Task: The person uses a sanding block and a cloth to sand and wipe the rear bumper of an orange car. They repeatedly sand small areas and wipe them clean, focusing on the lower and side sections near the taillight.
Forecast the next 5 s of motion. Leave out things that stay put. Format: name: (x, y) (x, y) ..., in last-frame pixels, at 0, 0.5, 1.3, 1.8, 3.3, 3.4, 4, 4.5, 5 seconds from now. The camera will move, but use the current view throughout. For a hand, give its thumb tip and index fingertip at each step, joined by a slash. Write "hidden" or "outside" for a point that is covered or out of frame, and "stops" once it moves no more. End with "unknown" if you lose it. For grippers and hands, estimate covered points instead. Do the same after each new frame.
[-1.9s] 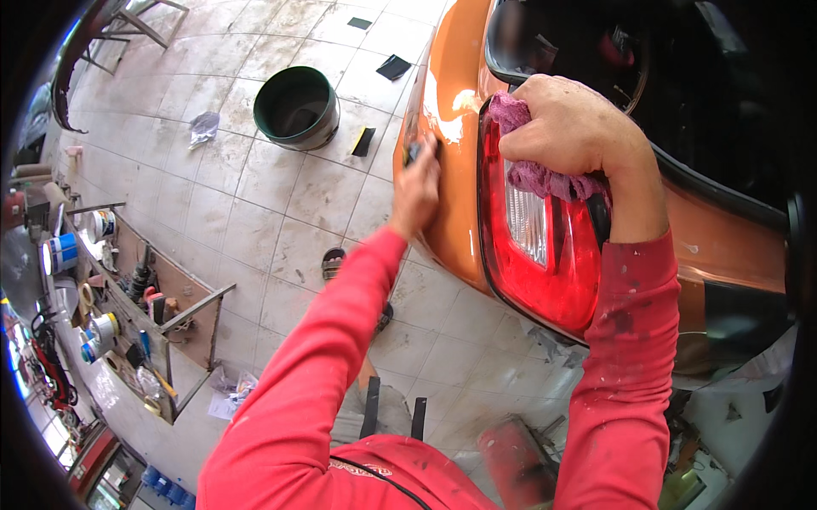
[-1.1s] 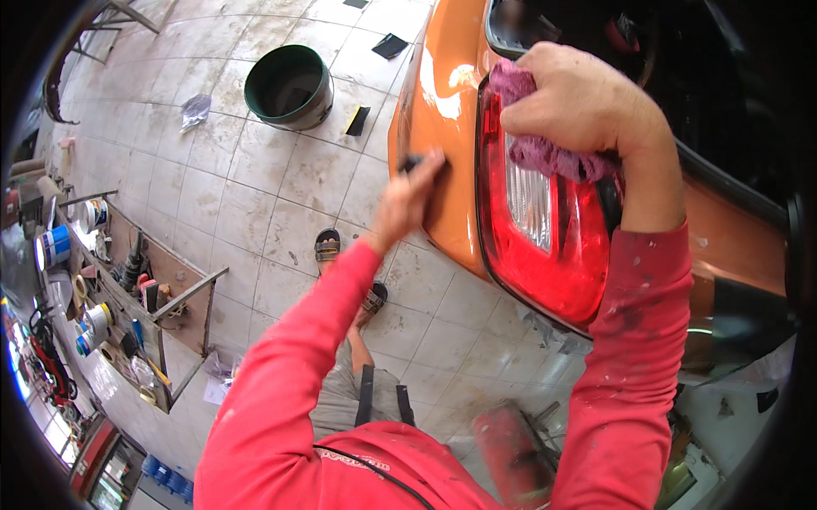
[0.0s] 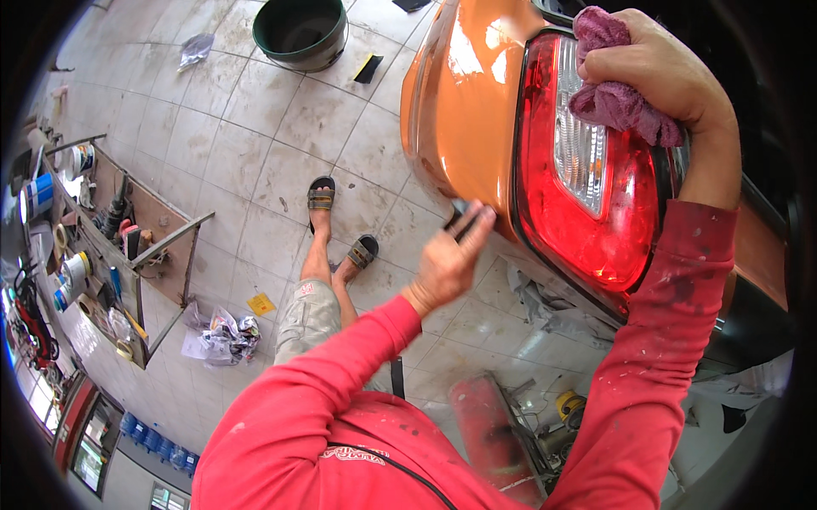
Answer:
black and yellow sanding block: (465, 221) (457, 184) (437, 70) (440, 41) (450, 27) (457, 37) (489, 98) (496, 69) (489, 110)
purple cloth: (613, 92) (612, 95) (606, 93) (598, 97) (578, 92) (577, 87) (589, 93) (593, 88) (594, 98)
left hand: (470, 241)/(489, 209) (475, 217)/(479, 177) (450, 87)/(454, 59) (450, 54)/(458, 31) (461, 40)/(467, 17) (473, 52)/(475, 29) (497, 126)/(509, 78) (500, 101)/(511, 59) (492, 142)/(512, 91)
right hand: (585, 71)/(593, 83) (587, 74)/(594, 84) (577, 64)/(583, 79) (583, 75)/(587, 73) (582, 102)/(591, 104) (581, 98)/(592, 101) (589, 104)/(606, 107) (585, 96)/(605, 100) (598, 107)/(607, 109)

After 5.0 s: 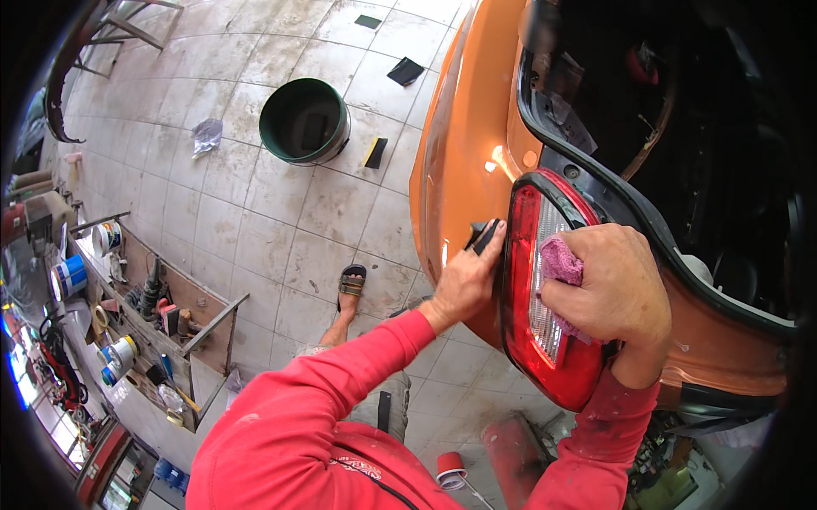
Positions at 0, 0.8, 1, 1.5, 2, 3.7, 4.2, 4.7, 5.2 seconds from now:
black and yellow sanding block: (483, 237) (448, 215) (438, 231) (456, 286) (456, 293) (464, 244) (463, 238) (436, 199) (430, 180)
purple cloth: (560, 268) (551, 261) (556, 269) (575, 273) (573, 270) (568, 253) (569, 256) (561, 256) (559, 255)
left hand: (488, 263)/(502, 219) (470, 238)/(465, 202) (455, 254)/(459, 223) (452, 305)/(481, 290) (461, 307)/(479, 290) (479, 269)/(486, 240) (467, 250)/(477, 222) (451, 218)/(455, 190) (449, 199)/(452, 171)
right hand: (560, 283)/(572, 271) (555, 279)/(565, 270) (556, 283)/(567, 274) (565, 290)/(577, 275) (561, 262)/(571, 243) (551, 245)/(561, 225) (555, 240)/(565, 232) (544, 248)/(554, 228) (547, 245)/(555, 230)

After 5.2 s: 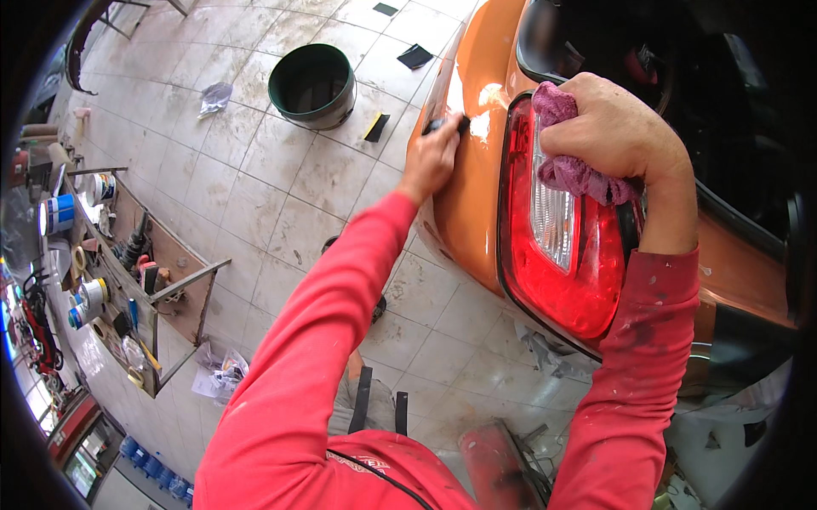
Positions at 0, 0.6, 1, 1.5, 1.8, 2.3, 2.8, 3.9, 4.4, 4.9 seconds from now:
black and yellow sanding block: (443, 125) (461, 198) (470, 151) (480, 189) (457, 135) (442, 129) (448, 70) (462, 67) (464, 92) (465, 74)
left hand: (460, 146)/(465, 120) (466, 175)/(473, 148) (482, 179)/(488, 148) (487, 212)/(496, 174) (472, 161)/(476, 132) (457, 152)/(462, 125) (457, 92)/(464, 70) (467, 93)/(483, 72) (467, 116)/(486, 96) (471, 99)/(483, 78)
right hand: (559, 143)/(567, 139) (561, 147)/(568, 139) (554, 142)/(564, 137) (561, 149)/(572, 147) (551, 140)/(565, 134) (556, 140)/(568, 134) (574, 164)/(594, 162) (573, 174)/(586, 173) (569, 175)/(579, 173) (569, 174)/(579, 172)

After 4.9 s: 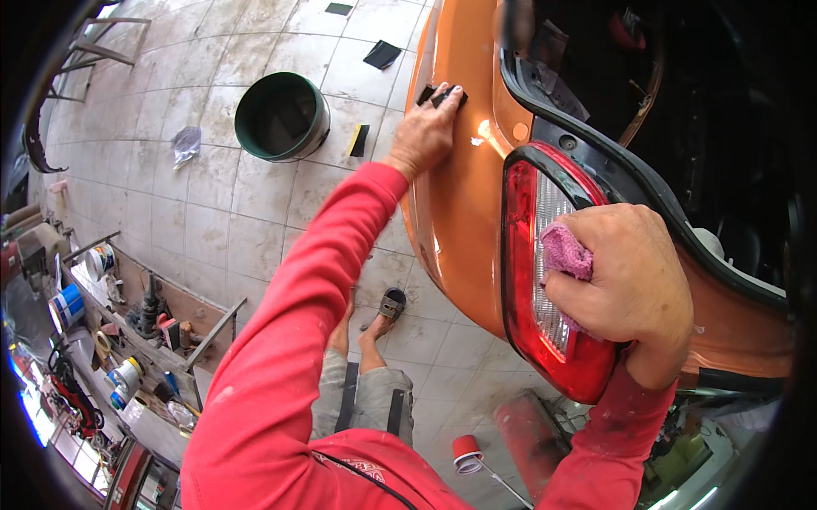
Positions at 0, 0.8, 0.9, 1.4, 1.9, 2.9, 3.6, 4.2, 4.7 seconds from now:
black and yellow sanding block: (439, 97) (486, 189) (484, 201) (450, 121) (485, 175) (450, 114) (474, 284) (481, 227) (488, 261)
purple cloth: (566, 258) (576, 263) (578, 263) (566, 263) (575, 259) (569, 257) (581, 259) (583, 241) (590, 242)
left hand: (451, 125)/(460, 98) (503, 214)/(506, 170) (496, 213)/(505, 173) (460, 141)/(476, 113) (500, 210)/(502, 168) (460, 139)/(463, 107) (475, 280)/(486, 251) (500, 263)/(499, 223) (506, 287)/(503, 252)
right hand: (565, 278)/(576, 264) (569, 279)/(584, 267) (571, 281)/(587, 268) (566, 279)/(579, 268) (570, 278)/(584, 264) (566, 277)/(580, 264) (570, 263)/(589, 246) (564, 233)/(573, 215) (570, 236)/(569, 219)

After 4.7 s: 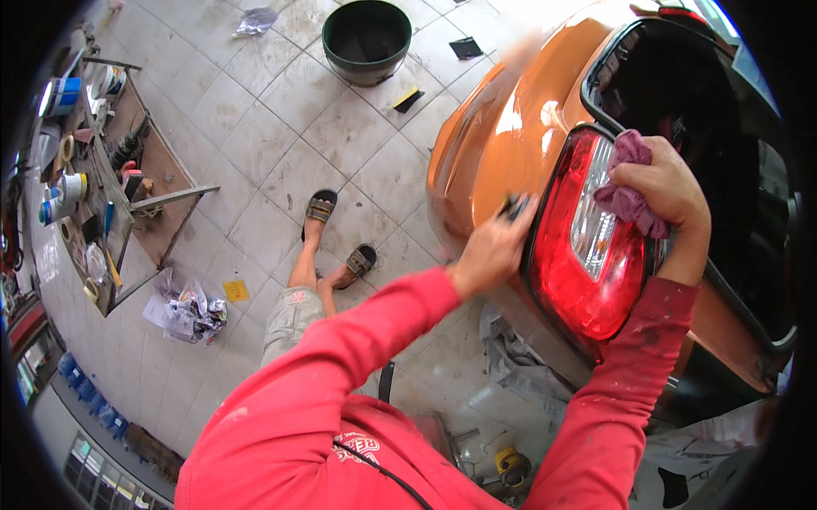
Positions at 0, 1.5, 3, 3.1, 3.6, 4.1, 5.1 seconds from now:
black and yellow sanding block: (514, 208) (477, 232) (522, 76) (517, 138) (531, 165) (530, 124) hidden
purple cloth: (628, 191) (620, 205) (611, 191) (612, 193) (615, 194) (619, 197) (612, 194)
left hand: (518, 241)/(533, 203) (476, 241)/(503, 221) (521, 97)/(538, 80) (511, 155)/(536, 134) (536, 176)/(558, 145) (526, 143)/(544, 120) (319, 199)/(321, 187)
right hand: (619, 177)/(614, 172) (617, 185)/(616, 177) (614, 199)/(616, 200) (614, 202)/(618, 203) (617, 202)/(621, 204) (616, 204)/(626, 204) (605, 178)/(609, 180)

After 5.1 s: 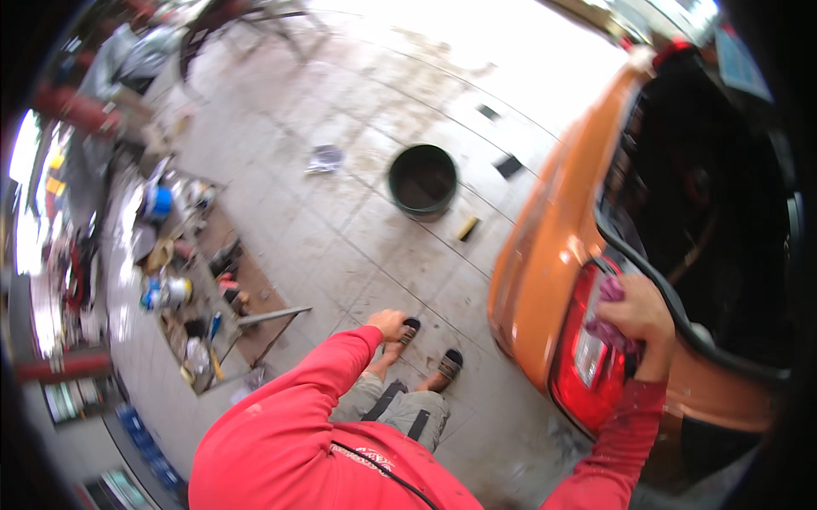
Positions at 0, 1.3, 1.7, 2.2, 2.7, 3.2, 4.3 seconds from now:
black and yellow sanding block: hidden (315, 435) (282, 364) (331, 365) (293, 372) (278, 375) (231, 369)
purple cloth: (610, 319) hidden hidden (355, 378) (328, 389) (313, 404) (259, 394)
left hand: (401, 332)/(402, 321) (315, 437)/(313, 434) (286, 370)/(285, 366) (324, 375)/(315, 366) (268, 367)/(276, 340) (255, 355)/(263, 353) (220, 362)/(225, 363)
right hand: (601, 310)/(610, 305) (504, 415)/(519, 419) (471, 427)/(484, 438) (329, 342)/(335, 354) (304, 373)/(315, 367) (289, 389)/(302, 387) (235, 369)/(249, 374)

